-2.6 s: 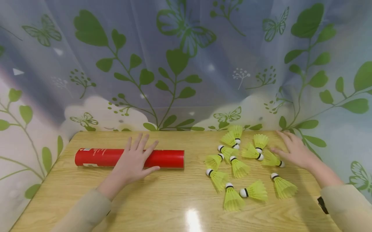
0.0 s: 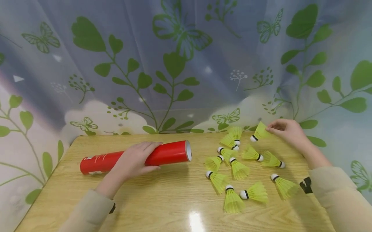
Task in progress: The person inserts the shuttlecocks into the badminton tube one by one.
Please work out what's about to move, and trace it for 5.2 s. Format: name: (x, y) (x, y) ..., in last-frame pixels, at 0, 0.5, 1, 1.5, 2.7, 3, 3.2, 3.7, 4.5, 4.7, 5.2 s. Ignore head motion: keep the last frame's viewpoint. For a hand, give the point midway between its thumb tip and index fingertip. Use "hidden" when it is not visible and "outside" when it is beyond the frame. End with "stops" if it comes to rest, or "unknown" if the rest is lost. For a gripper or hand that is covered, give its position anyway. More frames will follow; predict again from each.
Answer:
yellow shuttlecock: (260, 132) (244, 128) (221, 128) (200, 134) (188, 143) (188, 144) (188, 145) (188, 146) (190, 149) (191, 150) (191, 152)
right hand: (262, 128) (248, 124) (229, 126) (209, 133) (189, 150) (189, 150) (192, 149) (214, 134) (238, 127) stops

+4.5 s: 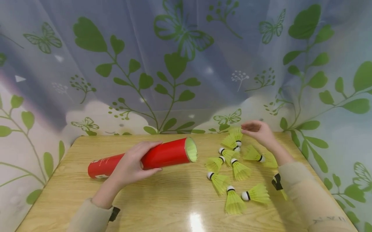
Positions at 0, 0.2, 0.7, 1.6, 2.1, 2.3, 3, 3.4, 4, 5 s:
yellow shuttlecock: (237, 135) (237, 135) (237, 135) (237, 136) (242, 136) (243, 134) (233, 125) (223, 127) (204, 135) (193, 145)
right hand: (239, 128) (241, 128) (240, 128) (238, 130) (242, 131) (243, 129) (235, 122) (226, 123) (210, 131) (193, 150)

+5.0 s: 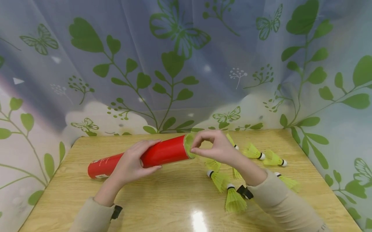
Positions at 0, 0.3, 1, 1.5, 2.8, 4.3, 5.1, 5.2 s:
yellow shuttlecock: (231, 140) (231, 140) hidden hidden (229, 143) (235, 133) (224, 127) (220, 127)
right hand: (191, 149) (189, 150) (196, 149) (216, 139) (225, 133) (237, 127) (228, 123) (225, 124)

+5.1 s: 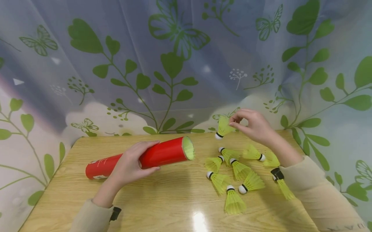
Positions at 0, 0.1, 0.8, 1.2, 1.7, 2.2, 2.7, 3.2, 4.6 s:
yellow shuttlecock: (224, 128) (220, 128) (198, 136) (190, 142) (188, 145) (187, 147) (188, 148) (188, 148) hidden
right hand: (228, 124) (225, 125) (207, 133) (197, 141) (191, 149) (188, 152) (196, 148) (213, 142) (245, 145)

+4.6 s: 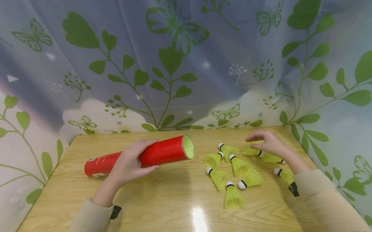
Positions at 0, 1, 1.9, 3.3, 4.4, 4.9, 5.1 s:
yellow shuttlecock: (252, 150) (258, 152) (249, 141) (209, 136) (193, 144) (190, 145) (190, 146)
right hand: (244, 142) (250, 144) (251, 134) (219, 133) (194, 145) (190, 149) (189, 151)

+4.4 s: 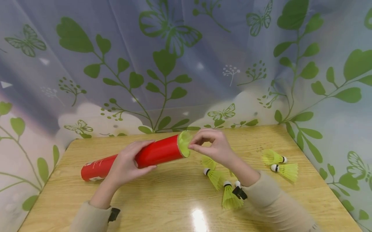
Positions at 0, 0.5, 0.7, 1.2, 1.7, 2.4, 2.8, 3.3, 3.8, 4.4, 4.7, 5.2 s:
yellow shuttlecock: (224, 150) (224, 150) (224, 150) (224, 150) (224, 150) (224, 150) (224, 150) (224, 150) (224, 150) (225, 148) (226, 142) (228, 133)
right hand: (190, 145) (186, 149) (185, 151) (186, 152) (201, 146) (225, 147) (232, 145) (232, 145) (230, 147) (232, 142) (233, 138) (236, 128)

